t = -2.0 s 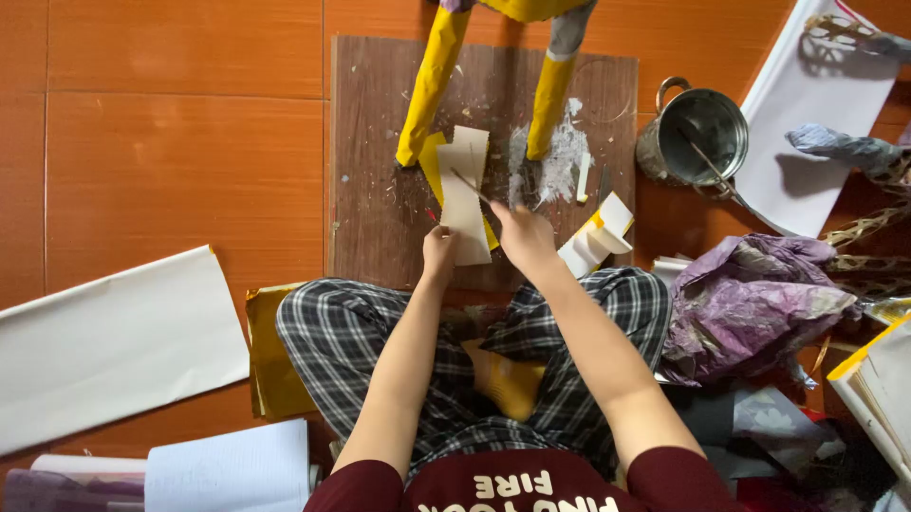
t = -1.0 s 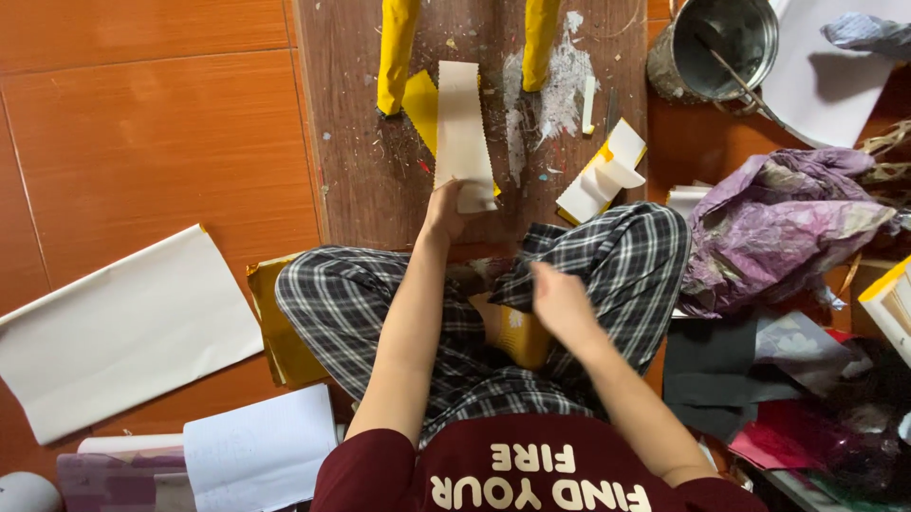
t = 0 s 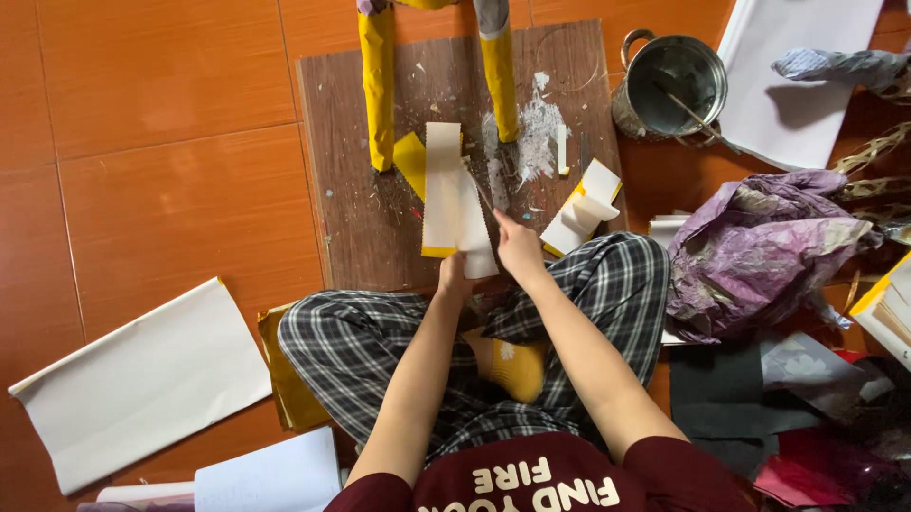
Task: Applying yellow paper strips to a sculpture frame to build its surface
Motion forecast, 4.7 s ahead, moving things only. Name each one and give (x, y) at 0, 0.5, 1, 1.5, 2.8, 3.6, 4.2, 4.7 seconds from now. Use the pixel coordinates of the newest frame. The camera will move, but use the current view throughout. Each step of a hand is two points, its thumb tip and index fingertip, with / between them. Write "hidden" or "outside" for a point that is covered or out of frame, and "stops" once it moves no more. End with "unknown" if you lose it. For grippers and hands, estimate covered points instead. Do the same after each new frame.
thin glue stick: (483, 193) (472, 186) (486, 181) (655, 109) (661, 146) stops
yellow paper strip with white back: (475, 225) (475, 217) (484, 223) (474, 230) hidden outside outside outside
left hand: (472, 241)/(461, 231) (481, 248)/(472, 233) (492, 260)/(488, 243) (469, 247)/(475, 245) unknown
right hand: (504, 232)/(491, 208) (498, 231)/(484, 202) (510, 225)/(497, 205) (667, 165)/(669, 137) unknown

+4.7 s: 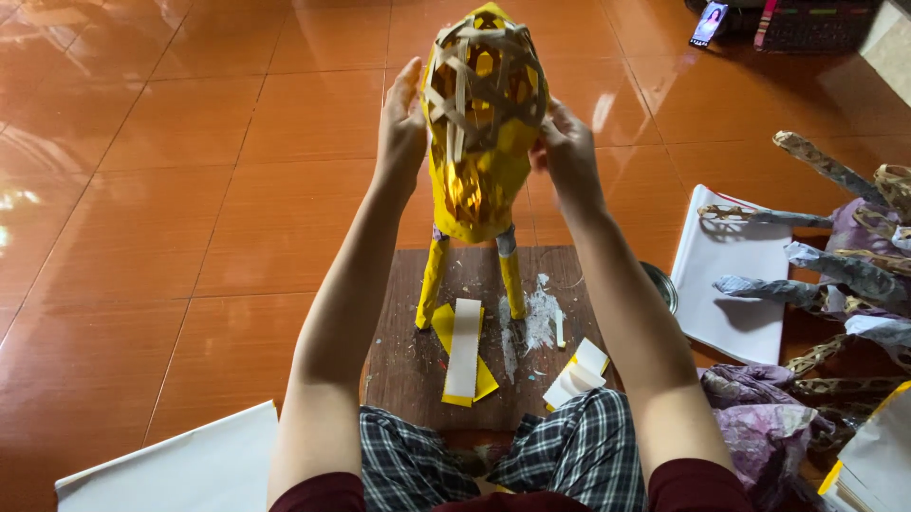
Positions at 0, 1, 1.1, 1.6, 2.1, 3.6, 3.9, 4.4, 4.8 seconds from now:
thin glue stick: (644, 319) (644, 319) (644, 319) (644, 319) (609, 302) (477, 362) (489, 410) (506, 369) (473, 328)
yellow paper strip with white back: hidden hidden hidden (450, 332) (449, 339) (461, 347) (459, 343) (463, 344) (462, 350)
right hand: (537, 111)/(533, 90) (551, 214)/(548, 189) (577, 253)/(554, 227) (614, 324)/(622, 322) (627, 314)/(622, 307) (486, 384)/(480, 369) (511, 429)/(500, 414) (525, 395)/(518, 382) (492, 361)/(485, 341)

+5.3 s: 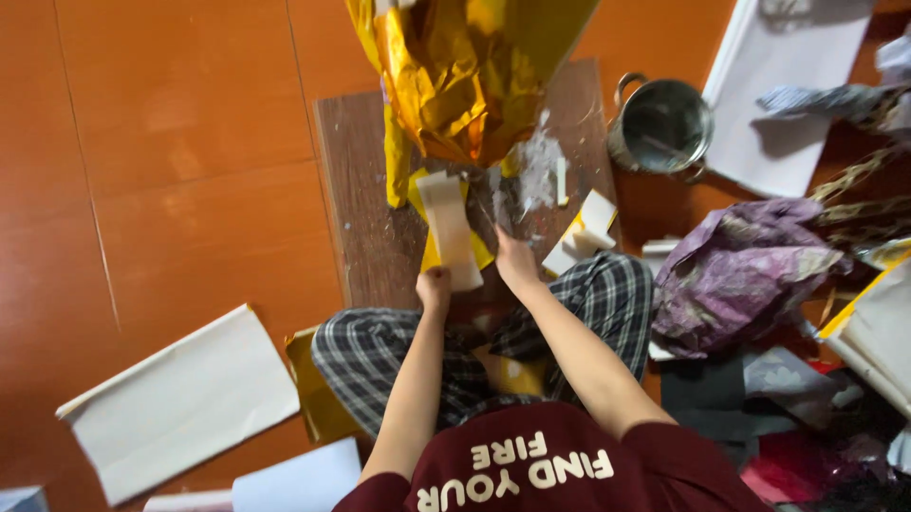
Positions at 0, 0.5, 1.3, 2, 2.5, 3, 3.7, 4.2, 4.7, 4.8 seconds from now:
thin glue stick: (487, 216) (648, 179) stops
yellow paper strip with white back: (451, 232) (442, 251) (484, 256) outside outside outside outside outside hidden hidden
left hand: (445, 267)/(445, 270) (440, 274)/(436, 275) (385, 269)/(380, 269) outside outside outside outside outside outside (349, 44)/outside
right hand: (504, 250)/(493, 223) (639, 205)/(639, 188) (685, 207)/(680, 228) outside outside outside outside outside outside (560, 46)/outside

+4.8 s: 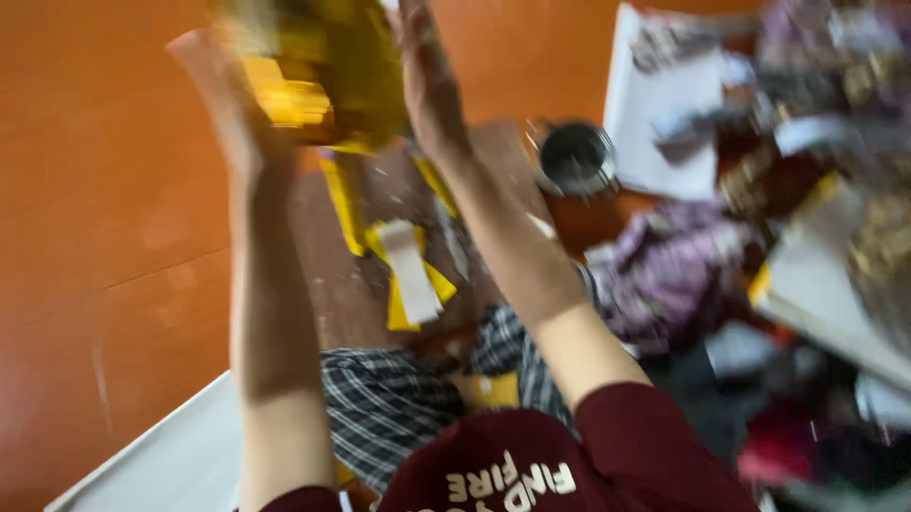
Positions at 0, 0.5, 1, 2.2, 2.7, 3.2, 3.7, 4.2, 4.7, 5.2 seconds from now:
crumpled purple cloth: (675, 273) (675, 273) (679, 235) (408, 344) (397, 358) (420, 359) (394, 366) (411, 353) (443, 351) (440, 377)
left hand: (211, 75)/(251, 33) (308, 330)/(318, 320) (352, 322)/(358, 314) (484, 420)/(484, 404) (491, 433)/(503, 428) (492, 422)/(503, 424) (483, 421)/(495, 411) (434, 300)/(427, 306) (420, 299)/(417, 302) (362, 297)/(387, 272)
right hand: (412, 54)/(416, 9) (605, 277)/(619, 270) (605, 292)/(614, 296) (500, 284)/(490, 279) (465, 274)/(446, 261) (422, 343)/(432, 325) (404, 263)/(404, 259) (425, 330)/(421, 325) (437, 301)/(440, 299) (436, 294)/(443, 290)

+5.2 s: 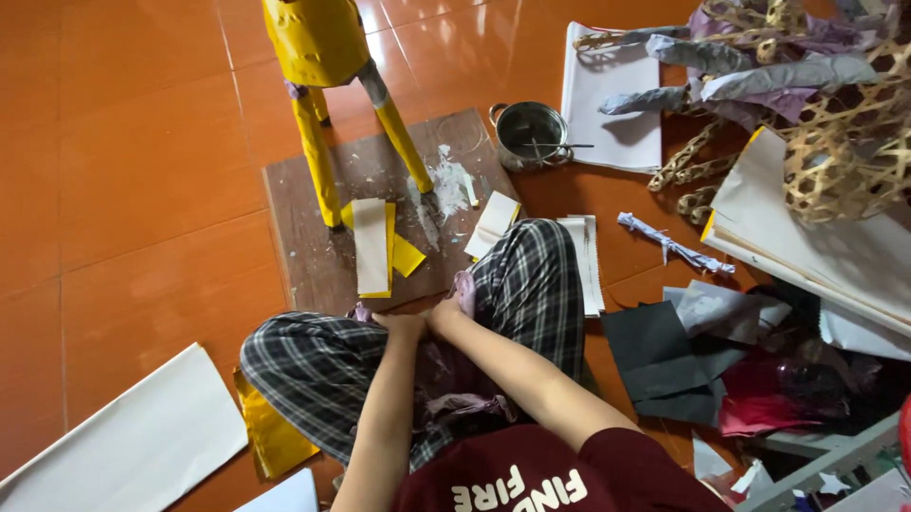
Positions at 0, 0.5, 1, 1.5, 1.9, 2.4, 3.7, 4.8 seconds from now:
crumpled purple cloth: (448, 373) (460, 400) (461, 434) (463, 399) (451, 406) (454, 408) (458, 391) (481, 404)
left hand: (370, 305)/(395, 284) (443, 329)/(450, 331) (430, 386)/(430, 391) (452, 392)/(453, 378) (459, 464)/(456, 469) (462, 440)/(462, 438) (440, 414)/(442, 401) (394, 329)/(374, 316)
right hand: (442, 309)/(449, 307) (452, 331)/(460, 331) (451, 368)/(458, 374) (491, 447)/(471, 448) (471, 434)/(474, 435) (477, 439)/(483, 441) (472, 375)/(471, 379) (565, 197)/(570, 188)

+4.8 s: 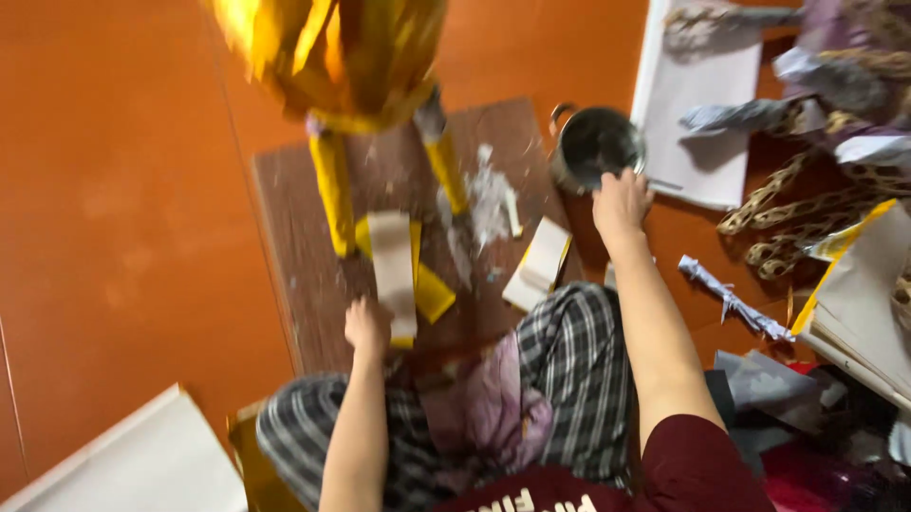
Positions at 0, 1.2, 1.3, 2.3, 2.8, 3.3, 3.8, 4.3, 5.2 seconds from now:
thin glue stick: hidden (509, 324) (482, 315) (426, 338) (413, 286) (416, 254) hidden hidden (485, 274)
yellow paper strip with white back: (393, 273) (385, 256) (389, 259) (363, 261) (389, 263) (396, 268) (398, 269) (393, 273) (395, 325)
left hand: (391, 318)/(370, 304) (381, 297)/(382, 294) (384, 298)/(385, 295) (369, 284)/(373, 287) (389, 290)/(385, 292) (395, 295)/(395, 298) (397, 297)/(400, 298) (401, 301)/(413, 300) outside
right hand: (593, 194)/(601, 183) (511, 306)/(500, 297) (489, 313)/(478, 302) (459, 358)/(449, 346) (457, 323)/(444, 298) (436, 279)/(426, 257) (470, 284)/(461, 263) (454, 303)/(435, 289) (431, 345)/(429, 335)

